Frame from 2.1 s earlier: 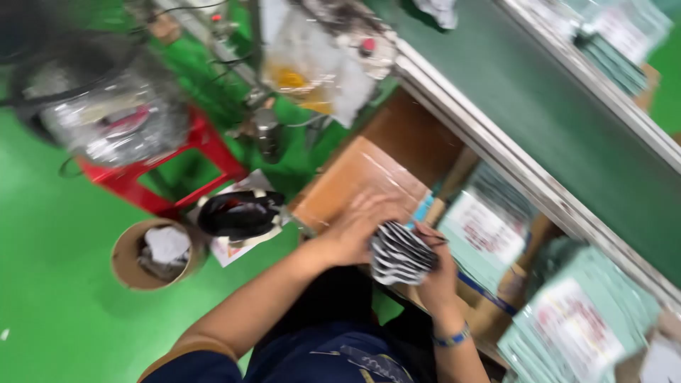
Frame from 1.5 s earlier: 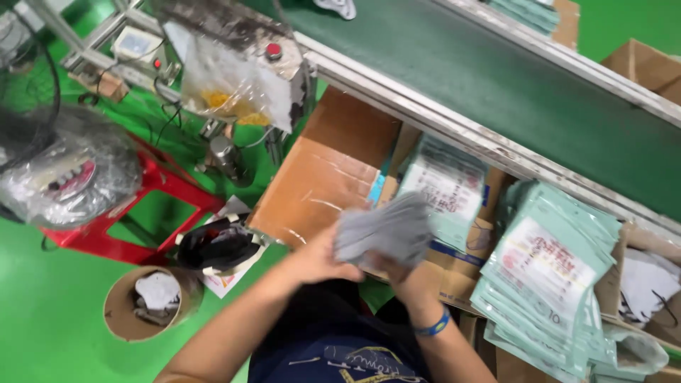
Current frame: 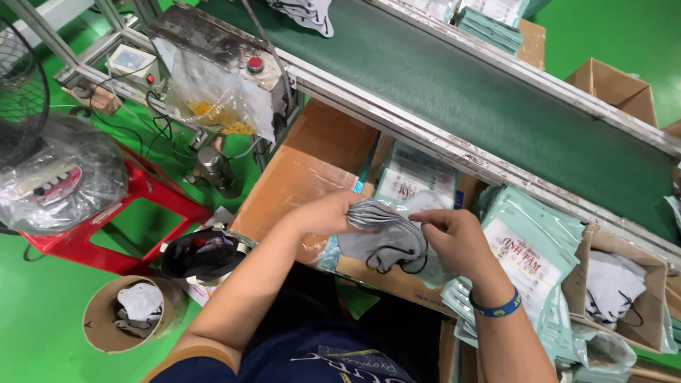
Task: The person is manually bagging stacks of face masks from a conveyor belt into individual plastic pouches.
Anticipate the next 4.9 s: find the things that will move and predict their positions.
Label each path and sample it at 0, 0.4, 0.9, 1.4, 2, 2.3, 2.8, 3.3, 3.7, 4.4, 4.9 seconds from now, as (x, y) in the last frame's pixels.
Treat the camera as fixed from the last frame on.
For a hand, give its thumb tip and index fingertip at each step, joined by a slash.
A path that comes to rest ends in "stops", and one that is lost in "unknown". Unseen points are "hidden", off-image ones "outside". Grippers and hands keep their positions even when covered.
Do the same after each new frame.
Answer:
stack of grey face masks: (383, 234) (412, 215) (418, 300) (435, 302) (436, 286) (432, 282) (436, 277) (449, 274) (579, 253) (668, 184) (668, 184)
mint green plastic pouch: (428, 229) (449, 227) (414, 298) (425, 295) (429, 282) (427, 276) (433, 270) (446, 273) (598, 232) (672, 175) (672, 175)
stack of grey face masks: (303, 13) (303, 13) (303, 13) (303, 13) (303, 13) (303, 13) (303, 13) (303, 13) (303, 13) (376, 66) (393, 135)
left hand: (376, 234)/(389, 218) (391, 226)/(390, 215) (413, 300)/(423, 296) (405, 278)/(408, 269) (401, 269)/(402, 259) (397, 258)/(390, 257) (383, 259)/(378, 250) (404, 276)/(412, 259) (395, 213)/(381, 211) (372, 80)/(376, 71) (358, 150)/(345, 105)
right hand: (424, 227)/(413, 218) (393, 237)/(409, 205) (414, 287)/(430, 249) (426, 280)/(425, 266) (437, 278)/(433, 271) (448, 277)/(444, 269) (469, 276)/(465, 268) (427, 280)/(423, 271) (635, 256)/(621, 264) (502, 211)/(512, 188) (391, 179)/(398, 166)

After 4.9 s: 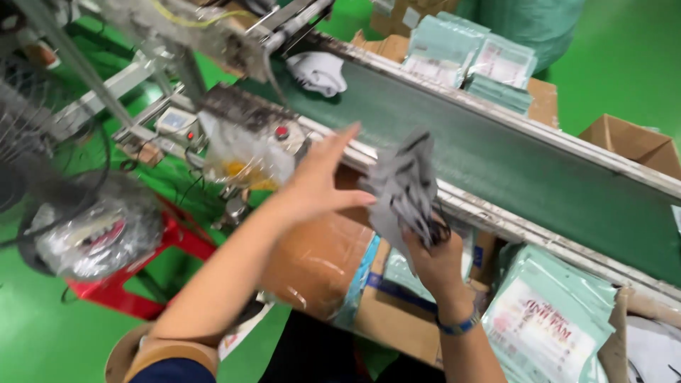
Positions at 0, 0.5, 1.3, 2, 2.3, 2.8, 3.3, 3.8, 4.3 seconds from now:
stack of grey face masks: (404, 191) (334, 275) (366, 279) (330, 276) (392, 334) (385, 341) (376, 287) (399, 280) (424, 281)
mint green plastic pouch: (420, 266) (420, 266) (420, 266) (420, 266) (419, 249) (417, 247) (436, 288) (418, 262) (418, 276)
left hand: (373, 201)/(361, 159) (328, 293)/(340, 242) (333, 297)/(339, 282) (304, 280)/(311, 261) (363, 337)/(383, 320) (364, 335)/(385, 323) (367, 290)/(376, 280) (384, 285)/(391, 276) (388, 288)/(394, 281)
right hand: (407, 227)/(413, 214) (341, 302)/(357, 261) (368, 312)/(382, 285) (479, 330)/(479, 318) (412, 295)/(415, 282) (404, 286)/(403, 274) (416, 286)/(409, 274) (401, 299)/(408, 268) (384, 319)/(396, 283)

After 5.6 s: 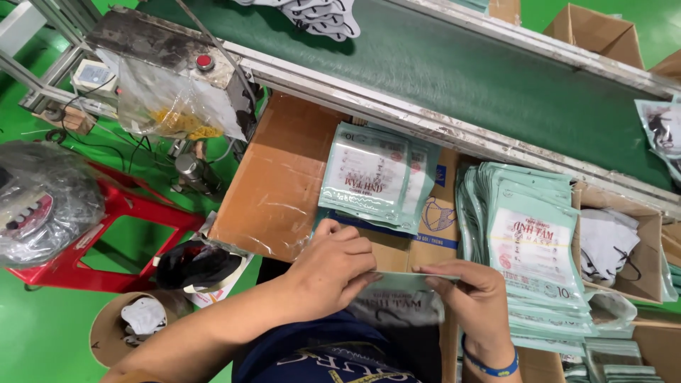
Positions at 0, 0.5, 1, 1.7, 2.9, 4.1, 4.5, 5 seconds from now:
stack of grey face masks: (396, 305) (378, 303) (671, 136) stops
mint green plastic pouch: (397, 298) (382, 297) (657, 135) stops
stack of grey face masks: (319, 16) (319, 16) (319, 16) (370, 70) (332, 249) (300, 228) (355, 284) (336, 231)
mint green plastic pouch: (365, 173) (365, 173) (365, 173) (365, 173) (365, 173) (367, 180) (366, 186) (373, 222)
left hand: (374, 280)/(366, 275) (362, 278)/(353, 268) (345, 143)/(341, 119) (364, 75)/(360, 39) (314, 246)/(317, 216) (295, 236)/(293, 208) (343, 280)/(346, 264) (326, 241)/(336, 224)

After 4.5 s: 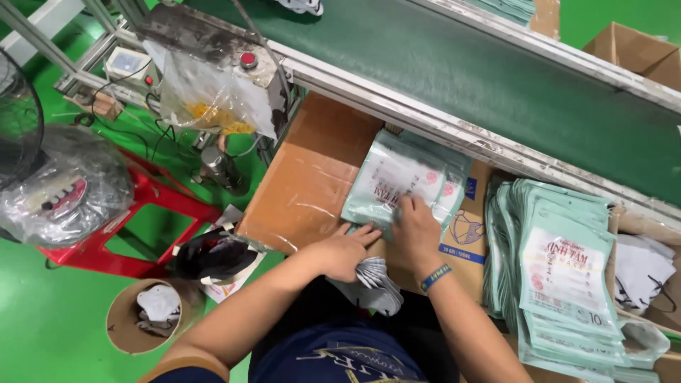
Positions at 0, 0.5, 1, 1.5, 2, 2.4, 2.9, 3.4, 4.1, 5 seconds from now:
stack of grey face masks: (369, 285) (356, 231) (397, 236) (418, 303) (413, 312) (416, 319) (407, 311) (409, 302) (403, 312) hidden
mint green plastic pouch: (392, 186) (408, 220) (414, 239) (417, 291) (414, 299) (419, 310) (410, 302) (413, 296) (407, 304) hidden
stack of grey face masks: (301, 6) (301, 6) (301, 6) (301, 6) (301, 6) (301, 6) (301, 6) (301, 6) (301, 6) (344, 23)
left hand: (358, 281)/(360, 266) (346, 241)/(356, 224) (373, 256)/(380, 242) (397, 286)/(400, 259) (395, 288)/(391, 269) (383, 285)/(375, 278) (381, 288)/(376, 279) (397, 293)/(401, 281) (379, 286)/(372, 278) (353, 72)/(366, 35)
right hand: (392, 222)/(395, 205) (405, 222)/(394, 212) (375, 272)/(376, 241) (420, 286)/(416, 274) (435, 285)/(430, 281) (467, 286)/(460, 281) (439, 285)/(436, 277) (424, 293)/(418, 279) (456, 293)/(443, 283) unknown

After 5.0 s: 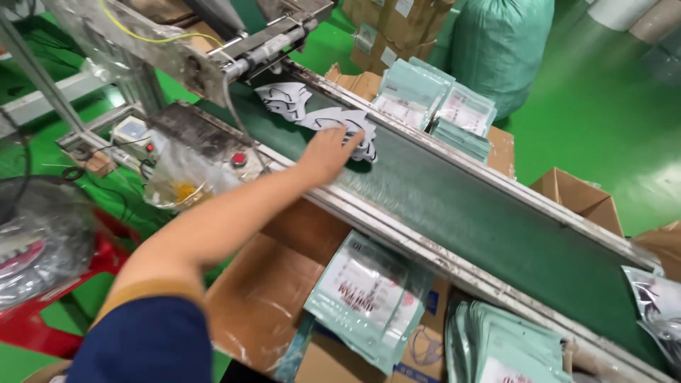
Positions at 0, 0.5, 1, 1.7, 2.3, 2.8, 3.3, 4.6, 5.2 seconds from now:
stack of grey face masks: (343, 132) (362, 145) (347, 325) (306, 333) (275, 319) outside (315, 354) outside outside
mint green plastic pouch: (356, 289) (356, 289) (356, 289) (356, 289) (372, 280) (370, 289) (397, 360) outside outside
left hand: (346, 165)/(360, 138) (364, 151)/(361, 139) (332, 331)/(346, 271) (304, 328)/(311, 295) (277, 327)/(290, 299) (328, 381)/(338, 363) (314, 336)/(321, 323) outside outside

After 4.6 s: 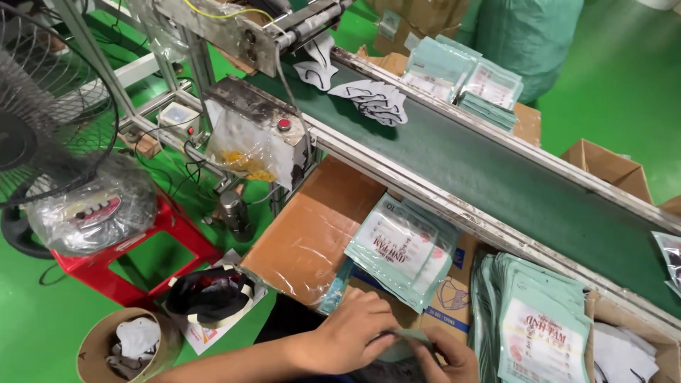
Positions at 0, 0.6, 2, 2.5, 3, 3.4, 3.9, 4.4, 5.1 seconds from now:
stack of grey face masks: (392, 371) (392, 374) (546, 305) (679, 233) (679, 233) hidden hidden hidden hidden
mint green plastic pouch: (396, 356) (396, 363) (564, 284) (670, 226) (670, 226) (670, 226) hidden hidden hidden
stack of grey face masks: (372, 101) (372, 101) (372, 101) (378, 105) (425, 123) (416, 269) (374, 281) (405, 264) (370, 317)
left hand: (394, 347)/(401, 320) (383, 347)/(384, 338) (389, 283)/(384, 272) (373, 121)/(392, 98) (411, 140)/(411, 119) (388, 273)/(403, 203) (356, 298)/(366, 253) (367, 306)/(382, 238) (350, 313)/(356, 304)
right hand: (415, 349)/(413, 337) (433, 355)/(428, 348) (647, 322)/(633, 336) unknown

